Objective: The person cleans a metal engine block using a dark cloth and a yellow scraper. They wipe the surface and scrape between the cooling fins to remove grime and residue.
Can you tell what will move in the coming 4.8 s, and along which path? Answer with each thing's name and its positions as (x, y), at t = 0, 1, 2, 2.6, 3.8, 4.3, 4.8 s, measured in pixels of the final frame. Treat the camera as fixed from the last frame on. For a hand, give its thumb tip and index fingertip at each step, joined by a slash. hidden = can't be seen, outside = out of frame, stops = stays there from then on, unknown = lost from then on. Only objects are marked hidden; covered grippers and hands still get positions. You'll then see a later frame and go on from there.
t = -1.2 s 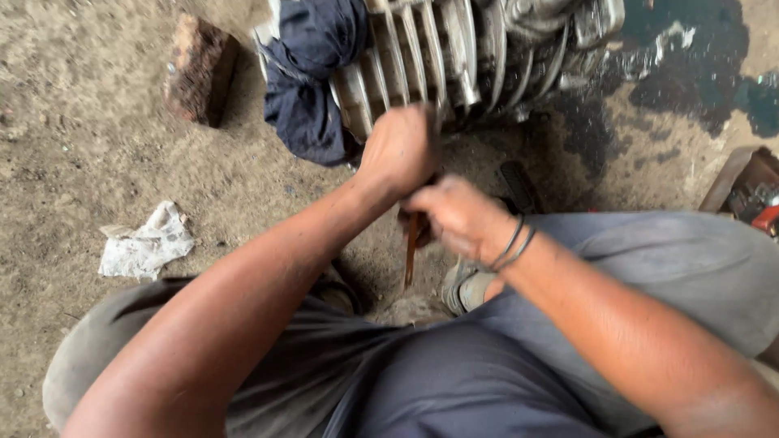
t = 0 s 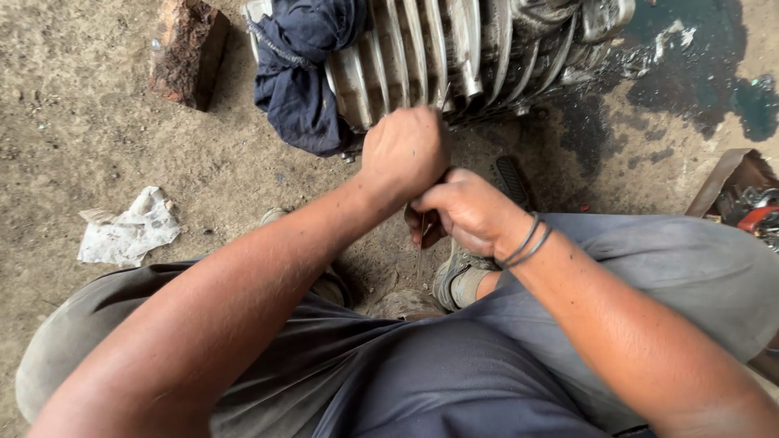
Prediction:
yellow-handled scraper blade: (424, 213) (432, 216) (422, 206) (421, 213) (456, 196) (619, 25) outside
dark blue cloth: (304, 71) (304, 71) (304, 71) (304, 71) (304, 71) (304, 71) (317, 50)
left hand: (429, 129)/(423, 143) (441, 129)/(435, 125) (427, 106)/(419, 120) (425, 106)/(418, 123) (462, 146)/(435, 174) (451, 55)/(432, 72) outside
right hand: (420, 202)/(411, 216) (429, 203)/(418, 211) (416, 186)/(412, 201) (412, 189)/(411, 204) (443, 151)/(448, 140) (486, 77)/(484, 91) outside

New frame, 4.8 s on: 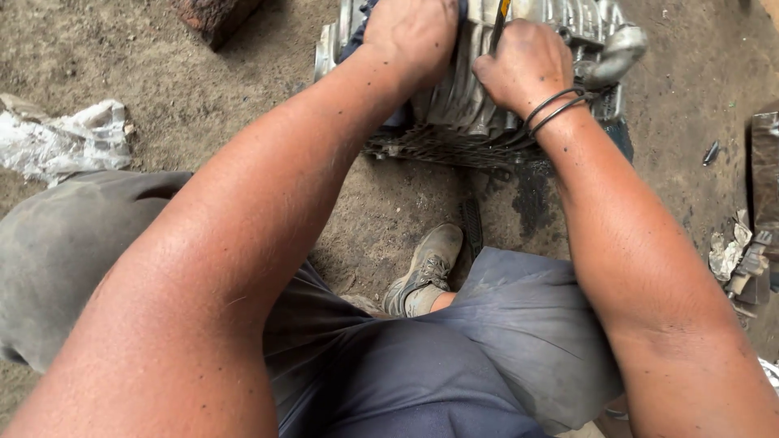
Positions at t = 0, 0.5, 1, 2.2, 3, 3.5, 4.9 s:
yellow-handled scraper blade: (502, 15) (503, 15) (483, 17) (488, 15) outside (554, 22) (504, 150)
dark blue cloth: (377, 49) (374, 48) (371, 45) (365, 44) (357, 37) (371, 13) (420, 31)
left hand: (433, 40)/(437, 23) (431, 46)/(438, 19) (437, 47)/(442, 15) (437, 45)/(445, 21) (430, 51)/(442, 15) (424, 48)/(430, 5) (410, 46)/(418, 13)
right hand: (489, 59)/(512, 61) (496, 60)/(514, 67) (484, 73)/(510, 74) (489, 53)/(514, 55) (512, 25)/(519, 55) (491, 37)/(490, 51) (466, 98)/(458, 106)

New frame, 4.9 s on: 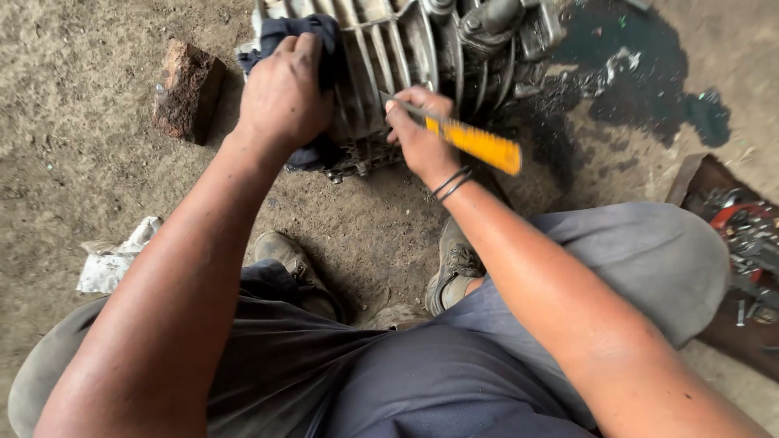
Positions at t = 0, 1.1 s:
right hand: (387, 103)/(387, 113) (389, 62)/(384, 82)

